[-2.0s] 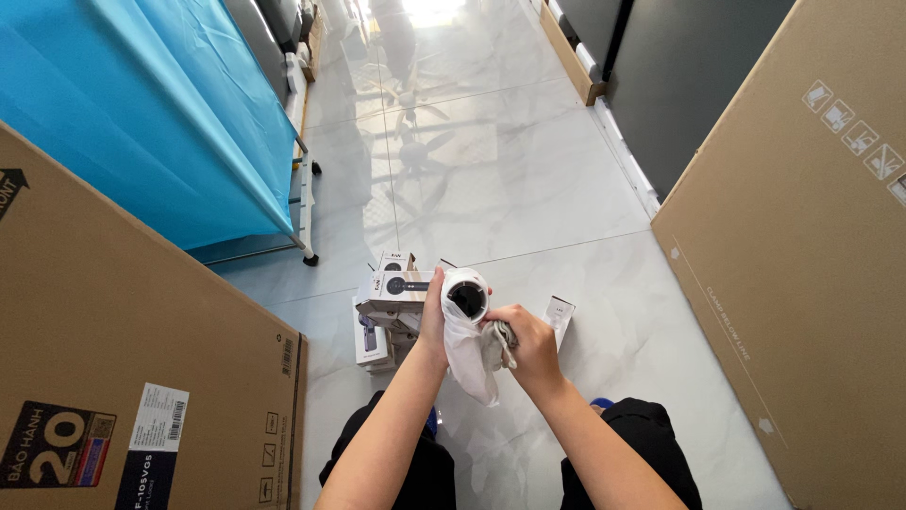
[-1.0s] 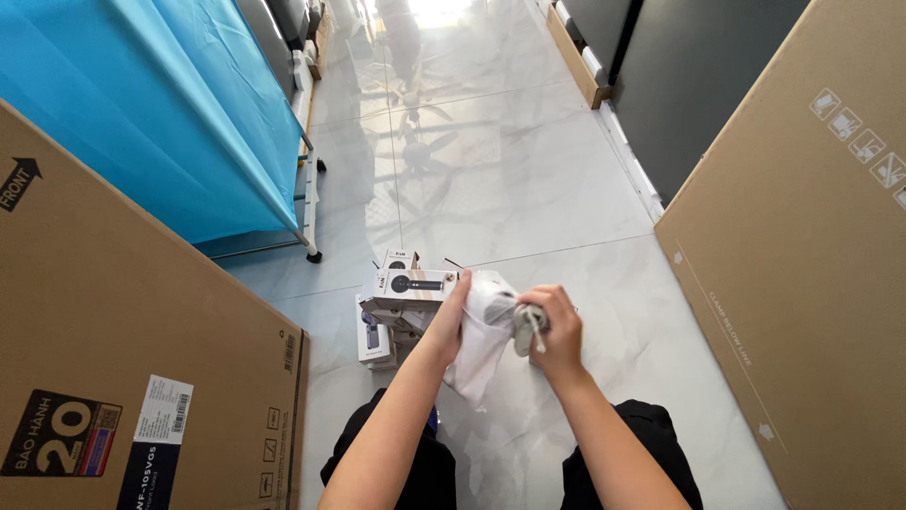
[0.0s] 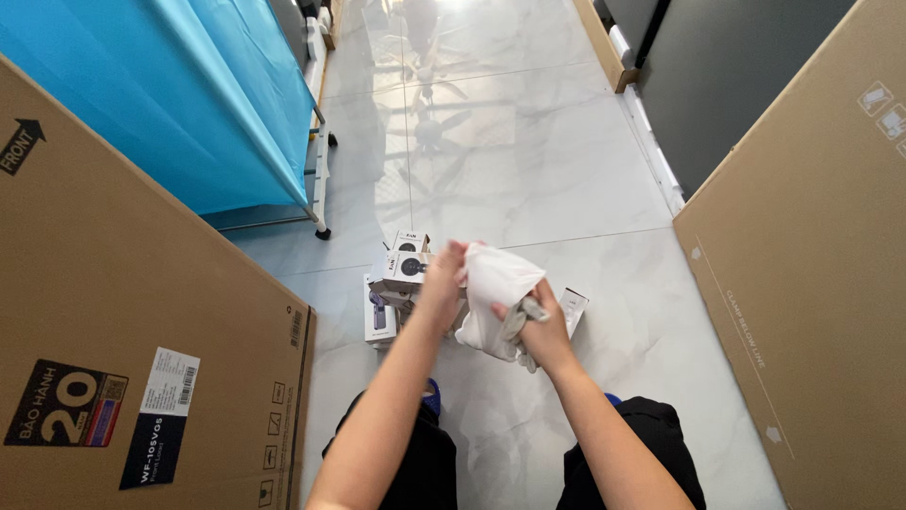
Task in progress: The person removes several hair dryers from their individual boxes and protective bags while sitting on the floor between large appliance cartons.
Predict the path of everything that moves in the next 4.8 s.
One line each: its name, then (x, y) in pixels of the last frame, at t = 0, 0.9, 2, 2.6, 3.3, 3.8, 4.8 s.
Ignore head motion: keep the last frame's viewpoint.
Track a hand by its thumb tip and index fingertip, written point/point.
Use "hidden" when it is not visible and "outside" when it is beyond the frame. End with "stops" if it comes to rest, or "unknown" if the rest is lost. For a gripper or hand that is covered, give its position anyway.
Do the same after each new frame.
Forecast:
handheld fan in white bag: (495, 297) (523, 284) (563, 274) (681, 255) (592, 269) (573, 284) (575, 282)
crumpled gray work glove: (521, 326) (548, 320) (587, 308) (677, 314) (622, 320) stops
white and tan fan box: (409, 271) (429, 274) (448, 262) (519, 305) (540, 307) (534, 309) (530, 311)
left hand: (456, 243)/(480, 251) (395, 275)/(368, 284) (418, 248)/(416, 244) (505, 299)/(503, 293) (527, 317)/(530, 312) stops
right hand: (492, 307)/(515, 270) (525, 286)/(544, 259) (570, 274)/(589, 248) (736, 271)/(696, 265) (604, 292)/(614, 263) (569, 311)/(583, 271) (570, 308)/(594, 284)

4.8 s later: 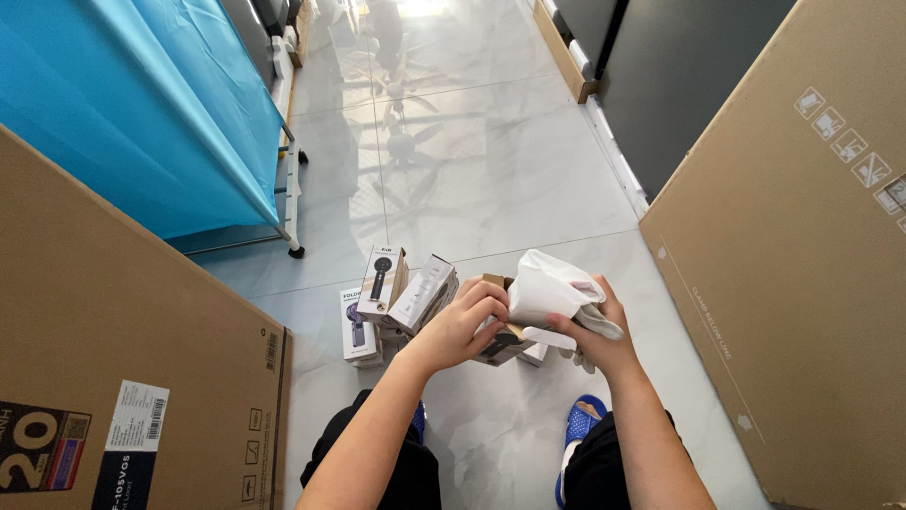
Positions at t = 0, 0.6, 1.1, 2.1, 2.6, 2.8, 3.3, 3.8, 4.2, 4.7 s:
handheld fan in white bag: (549, 290) (545, 283) (564, 326) (549, 311) (570, 315) (624, 294) (639, 281) (557, 313) (505, 328) (503, 315)
crumpled gray work glove: (593, 327) (583, 332) (594, 386) (578, 368) (590, 382) (635, 362) (651, 344) (585, 366) (555, 353) (524, 341)
white and tan fan box: (503, 326) (498, 320) (494, 295) (495, 315) (497, 306) (479, 284) (466, 279) (493, 319) stops
left hand: (501, 328)/(501, 321) (506, 339)/(494, 267) (491, 315)/(484, 277) (495, 327)/(490, 275) (492, 308)/(482, 268) (476, 295)/(460, 254) (467, 292)/(446, 254) (491, 336)/(495, 276) (494, 326)/(490, 281) (491, 339)/(495, 290)
right hand: (546, 316)/(568, 291) (560, 309)/(562, 288) (561, 361)/(600, 314) (531, 335)/(579, 300) (570, 344)/(613, 309) (632, 324)/(626, 315) (698, 313)/(663, 271) (558, 341)/(584, 298) (520, 331)/(523, 312) (519, 326)/(517, 309)

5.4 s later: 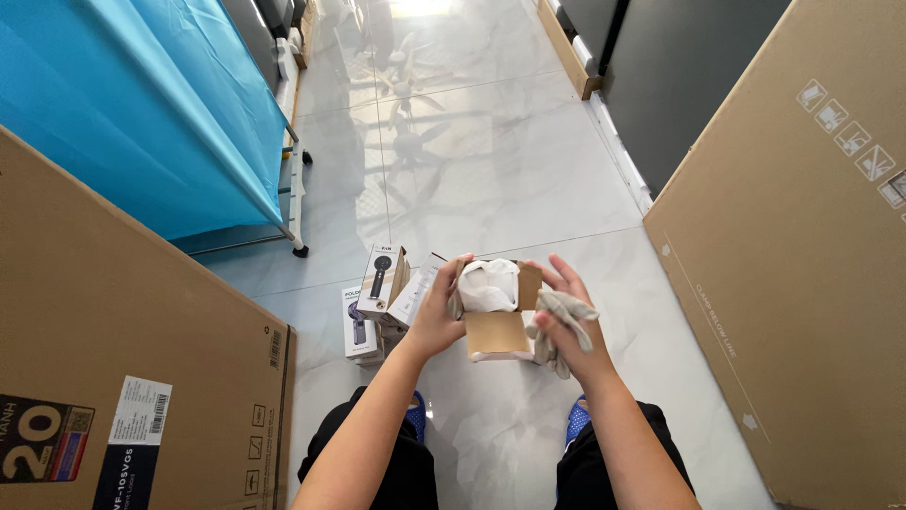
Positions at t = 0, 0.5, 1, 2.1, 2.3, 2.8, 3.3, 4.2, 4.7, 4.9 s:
crumpled gray work glove: (561, 326) (545, 339) (545, 348) (538, 350) (534, 353) (530, 349) (530, 351) (524, 357) stops
white and tan fan box: (494, 303) (494, 304) (496, 313) (492, 315) (489, 315) (489, 307) (488, 312) (480, 319) stops
left hand: (488, 317)/(470, 255) (498, 325)/(465, 272) (504, 333)/(491, 293) (490, 340)/(500, 306) (491, 343)/(500, 302) (495, 335)/(488, 306) (497, 345)/(481, 326) (495, 364)/(475, 292) (493, 356)/(481, 304) (495, 353)/(480, 307)
right hand: (534, 312)/(553, 255) (512, 320)/(526, 281) (509, 335)/(511, 302) (512, 337)/(522, 298) (513, 340)/(514, 303) (497, 336)/(514, 297) (499, 339)/(518, 300) (499, 341)/(511, 310) (500, 338)/(508, 310) (492, 345)/(494, 313)

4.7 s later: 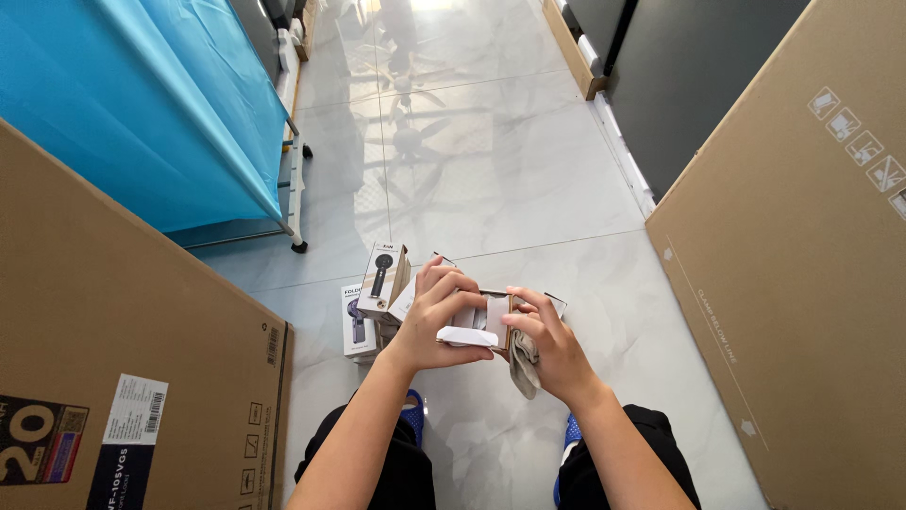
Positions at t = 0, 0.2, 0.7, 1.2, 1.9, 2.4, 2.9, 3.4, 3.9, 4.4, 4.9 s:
crumpled gray work glove: (522, 363) (521, 364) (524, 354) (519, 355) (517, 356) (516, 357) (513, 360) (510, 365) (511, 358) (508, 355) (508, 342)
white and tan fan box: (480, 320) (480, 319) (486, 307) (491, 307) (493, 307) (494, 309) (484, 315) (486, 325) (487, 319) (488, 316) (489, 309)
left hand: (494, 361)/(483, 307) (497, 357)/(482, 310) (489, 322)/(479, 306) (468, 283)/(480, 285) (470, 286)/(476, 281) (475, 289)/(474, 280) (464, 278)/(484, 278) (484, 290)/(493, 298) (478, 284)/(492, 292) (486, 289)/(494, 290) (483, 277)/(490, 284)
right hand: (502, 342)/(511, 315) (493, 349)/(497, 317) (498, 335)/(504, 305) (507, 328)/(509, 309) (506, 330)/(512, 312) (504, 336)/(507, 306) (494, 339)/(504, 306) (494, 347)/(494, 304) (491, 344)/(490, 307) (491, 341)/(493, 302) (489, 333)/(502, 294)

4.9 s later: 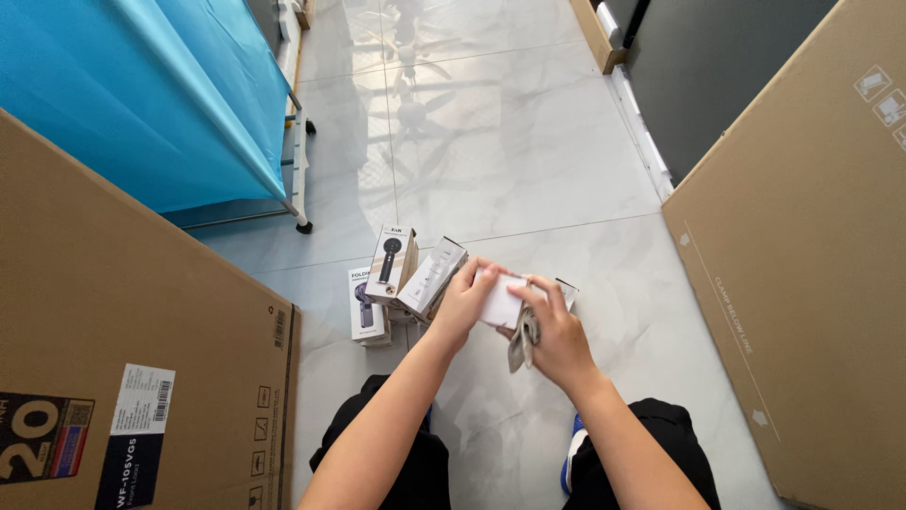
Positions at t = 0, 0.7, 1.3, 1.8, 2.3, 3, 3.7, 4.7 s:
crumpled gray work glove: (522, 337) (564, 329) (561, 329) (556, 329) (546, 315) (552, 331) (555, 301) (564, 307)
white and tan fan box: (503, 302) (512, 335) (509, 333) (502, 335) (510, 302) (536, 312) (560, 285) (588, 296)
white and tan fan box: (432, 278) (432, 278) (432, 278) (432, 278) (432, 278) (432, 278) (450, 244) (556, 295)
left hand: (496, 268)/(503, 275) (520, 297)/(514, 274) (522, 303)/(521, 295) (521, 296)/(516, 295) (497, 241)/(505, 244) (455, 276)/(447, 268) (446, 296)/(426, 260) (537, 306)/(522, 258)
right hand: (502, 328)/(516, 288) (525, 314)/(534, 279) (520, 314)/(531, 281) (519, 312)/(528, 284) (517, 309)/(537, 252) (541, 314)/(560, 298) (554, 283)/(564, 274) (549, 278)/(597, 259)

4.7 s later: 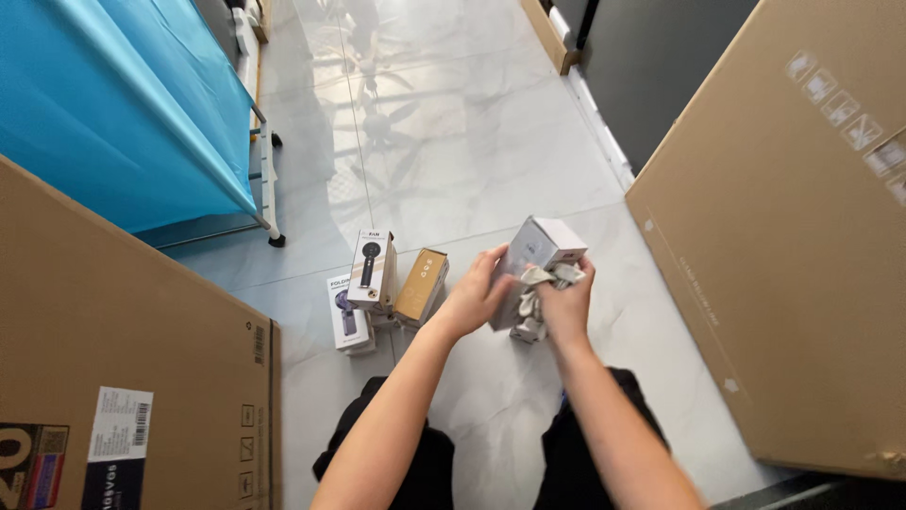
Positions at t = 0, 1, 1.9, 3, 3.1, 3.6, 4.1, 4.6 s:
crumpled gray work glove: (542, 293) (519, 304) (504, 312) (498, 312) stops
white and tan fan box: (532, 266) (557, 275) (545, 282) (527, 267) (529, 267) (526, 269) (515, 275) (515, 279)
left hand: (517, 292)/(502, 246) (517, 287)/(490, 249) (508, 294)/(477, 257) (502, 292)/(464, 249) (503, 291)/(463, 250) (501, 291)/(465, 250) (497, 295)/(460, 243) (485, 269)/(461, 250)
right hand: (528, 265)/(573, 246) (501, 302)/(532, 258) (504, 304)/(515, 262) (492, 305)/(510, 262) (494, 303)/(510, 262) (489, 304)/(509, 261) (485, 312)/(504, 266) (486, 314)/(509, 266)

